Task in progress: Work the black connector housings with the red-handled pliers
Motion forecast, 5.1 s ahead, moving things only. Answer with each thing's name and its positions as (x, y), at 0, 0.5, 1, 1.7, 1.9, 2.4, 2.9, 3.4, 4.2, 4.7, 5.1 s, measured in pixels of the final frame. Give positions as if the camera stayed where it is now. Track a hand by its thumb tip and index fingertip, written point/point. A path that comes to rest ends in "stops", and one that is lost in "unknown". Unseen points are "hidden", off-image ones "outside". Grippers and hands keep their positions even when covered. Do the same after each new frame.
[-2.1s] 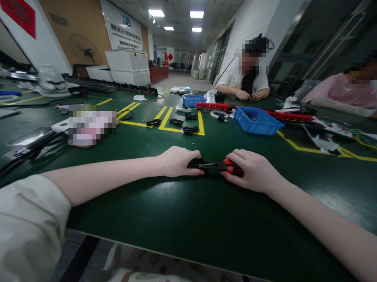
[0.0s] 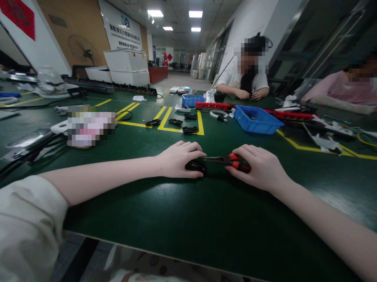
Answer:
red-handled pliers: (230, 161) (222, 167) (223, 165) (226, 165) (228, 164) (228, 166) (228, 166) (223, 168) (226, 167) (226, 169) (225, 170)
right hand: (228, 166)/(232, 157) (223, 169)/(225, 160) (223, 167)/(227, 158) (226, 167)/(228, 159) (228, 167)/(231, 159) (228, 170)/(230, 163) (226, 170)/(229, 162) (222, 171)/(224, 165) (226, 171)/(227, 166) (225, 173)/(227, 168) (224, 174)/(227, 169)

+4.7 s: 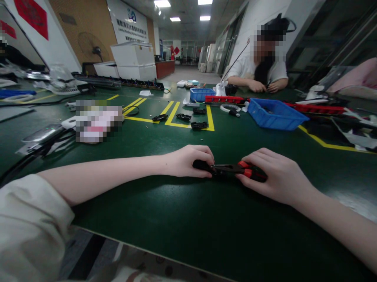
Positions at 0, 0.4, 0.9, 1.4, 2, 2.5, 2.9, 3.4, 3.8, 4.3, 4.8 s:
left hand: (209, 176)/(212, 173) (209, 177)/(209, 172) (210, 170)/(210, 172) (209, 170)/(205, 171) (209, 171)/(209, 172) (207, 175)/(207, 173) (208, 175)/(207, 172) (207, 173)/(213, 173) (207, 174)/(210, 172) (208, 174)/(209, 171) (208, 174)/(215, 164)

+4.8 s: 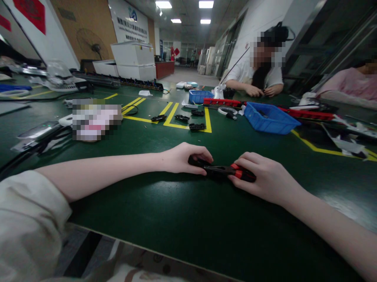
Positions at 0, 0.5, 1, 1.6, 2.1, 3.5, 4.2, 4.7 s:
red-handled pliers: (231, 171) (230, 170) (233, 167) (239, 163) (248, 157) (235, 160) (230, 163) (229, 165)
left hand: (204, 174)/(211, 165) (205, 173)/(209, 168) (205, 172)/(207, 167) (204, 172)/(208, 167) (203, 172)/(207, 168) (208, 180)/(213, 162) (208, 180)/(214, 161) (206, 185)/(214, 161)
right hand: (231, 175)/(234, 170) (230, 174)/(234, 167) (234, 171)/(236, 162) (239, 168)/(240, 160) (247, 160)/(248, 151) (234, 165)/(235, 155) (229, 167)/(232, 155) (228, 170)/(228, 158)

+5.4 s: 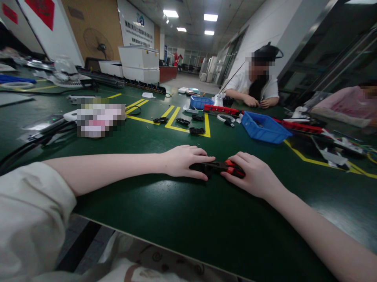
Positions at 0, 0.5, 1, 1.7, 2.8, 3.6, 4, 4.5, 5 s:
red-handled pliers: (224, 167) (228, 167) (231, 166) (231, 163) stops
left hand: (206, 180)/(215, 158) (205, 179)/(215, 160) (206, 177)/(215, 158) (205, 174)/(209, 154) (205, 174)/(209, 154) (204, 175)/(209, 157) (204, 176)/(207, 158) (204, 175)/(206, 161) (205, 175)/(206, 161)
right hand: (222, 172)/(227, 166) (233, 177)/(229, 156) (240, 176)/(235, 158) (238, 175)/(234, 156) (235, 175)/(233, 158) (235, 174)/(235, 157) stops

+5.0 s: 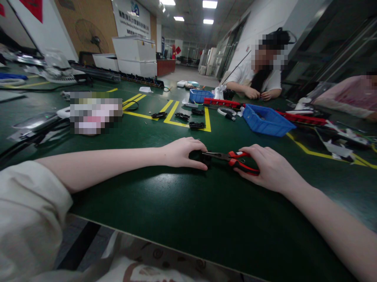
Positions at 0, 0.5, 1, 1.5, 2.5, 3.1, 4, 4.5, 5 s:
left hand: (206, 170)/(206, 157) (205, 176)/(212, 150) (205, 175)/(212, 152) (206, 174)/(212, 154) (207, 173)/(212, 155) (209, 170)/(212, 156) (205, 173)/(218, 146) (204, 171)/(218, 150) (207, 173)/(213, 155)

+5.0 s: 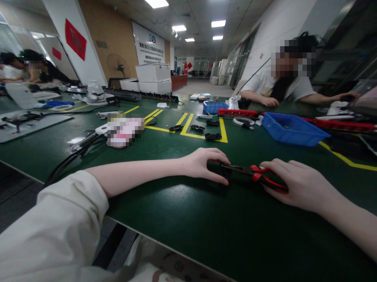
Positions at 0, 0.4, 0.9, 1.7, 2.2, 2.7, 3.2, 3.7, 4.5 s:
left hand: (226, 186)/(231, 168) (225, 186)/(232, 165) (223, 194)/(228, 162) (221, 184)/(219, 170) (224, 180)/(217, 172) (224, 179)/(218, 171) (224, 179)/(218, 171) (223, 177)/(221, 168) (224, 177)/(221, 168)
right hand: (263, 180)/(260, 169) (263, 177)/(258, 162) (266, 174)/(263, 158) (267, 176)/(263, 158) (262, 180)/(256, 163) stops

